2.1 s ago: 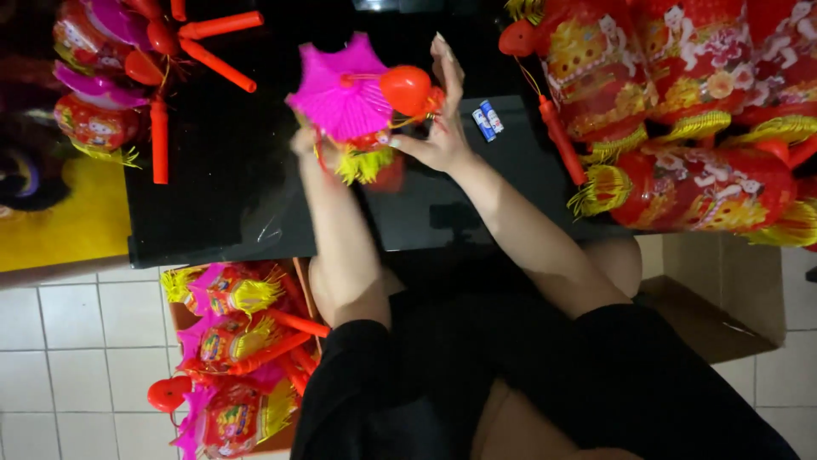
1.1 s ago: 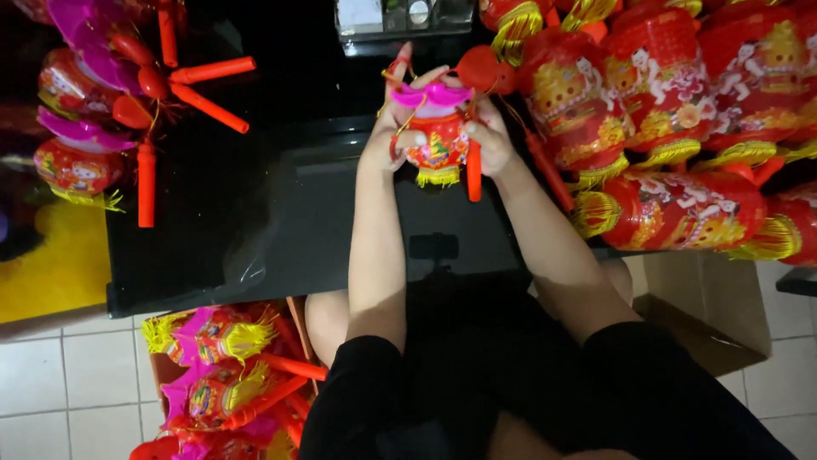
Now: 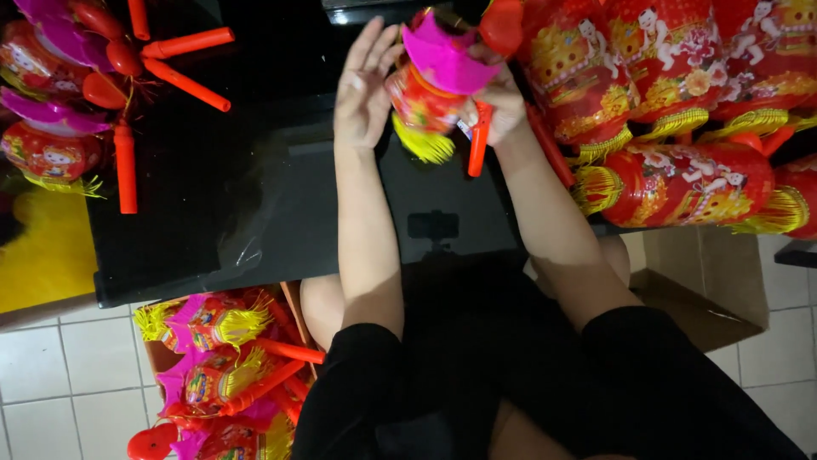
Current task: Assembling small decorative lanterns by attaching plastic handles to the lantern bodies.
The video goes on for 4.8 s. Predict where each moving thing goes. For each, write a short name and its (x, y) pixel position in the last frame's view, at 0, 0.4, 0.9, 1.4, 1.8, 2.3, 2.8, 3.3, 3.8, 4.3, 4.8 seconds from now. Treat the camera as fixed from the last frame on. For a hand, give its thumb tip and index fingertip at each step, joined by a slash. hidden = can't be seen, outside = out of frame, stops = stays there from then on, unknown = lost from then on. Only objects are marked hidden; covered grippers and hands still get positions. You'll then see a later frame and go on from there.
small red lantern with pink roof and yellow tassel: (434, 87) (429, 79) (419, 95) (414, 83) (416, 90) (426, 88) (417, 147) (420, 123) (435, 91) (381, 106) (388, 121)
red plastic lantern handle: (480, 138) (481, 129) (476, 137) (479, 132) (457, 167) (463, 168) (498, 182) (488, 160) (478, 155) (481, 121) (481, 106)
left hand: (362, 81)/(378, 25) (421, 123)/(421, 58) (388, 82)/(418, 62) (386, 88)/(403, 45) (384, 115)/(403, 54) (332, 98)/(356, 52) (416, 127)/(405, 88) (371, 68)/(377, 79) (420, 142)/(421, 65) (368, 123)/(383, 79) (368, 103)/(390, 54)
right hand: (473, 87)/(465, 55) (486, 91)/(466, 41) (485, 86)/(449, 57) (487, 95)/(456, 45) (414, 137)/(416, 99) (424, 137)/(429, 93) (434, 183)/(423, 132) (445, 164)/(425, 99) (438, 134)/(441, 90) (484, 86)/(456, 79) (489, 79)/(462, 52)

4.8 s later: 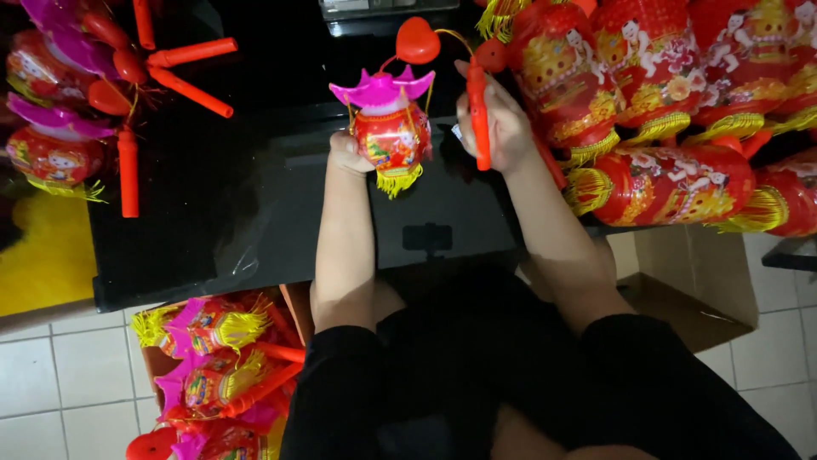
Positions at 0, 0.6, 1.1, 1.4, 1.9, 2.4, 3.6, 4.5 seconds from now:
small red lantern with pink roof and yellow tassel: (389, 130) (404, 141) (407, 137) (405, 137) (406, 137) (408, 138) (427, 166) (426, 151)
red plastic lantern handle: (479, 116) (466, 107) (464, 108) (463, 111) (465, 114) (468, 114) (478, 142) (482, 135)
left hand: (370, 113)/(391, 67) (317, 178)/(344, 139) (307, 187)/(337, 152) (304, 193)/(336, 160) (308, 197)/(340, 171) (379, 108)/(406, 93) (430, 181)/(414, 136) (449, 191)/(415, 141)
right hand: (487, 90)/(460, 65) (477, 95)/(445, 90) (473, 101)/(449, 116) (472, 103)/(447, 117) (474, 104)/(453, 122) (478, 105)/(458, 129) (486, 152)/(470, 137) (474, 156)/(470, 138)

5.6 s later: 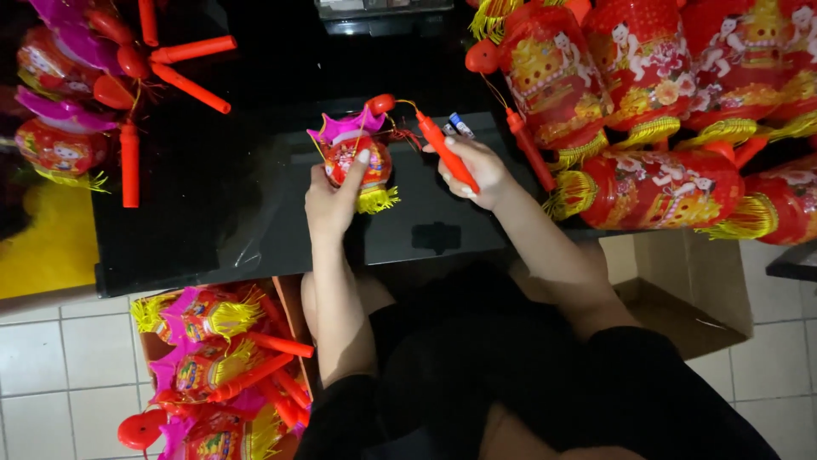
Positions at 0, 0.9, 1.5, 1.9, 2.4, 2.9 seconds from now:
small red lantern with pink roof and yellow tassel: (356, 160) (322, 160) stops
red plastic lantern handle: (448, 155) (434, 124) (439, 119) stops
left hand: (375, 156)/(343, 165) (426, 117)/(429, 91) (417, 111)/(420, 94) stops
right hand: (449, 139)/(434, 147) (468, 136)/(458, 133) (461, 129)/(467, 114) (464, 124)/(465, 119) (465, 122)/(469, 108) (469, 119)/(467, 106)

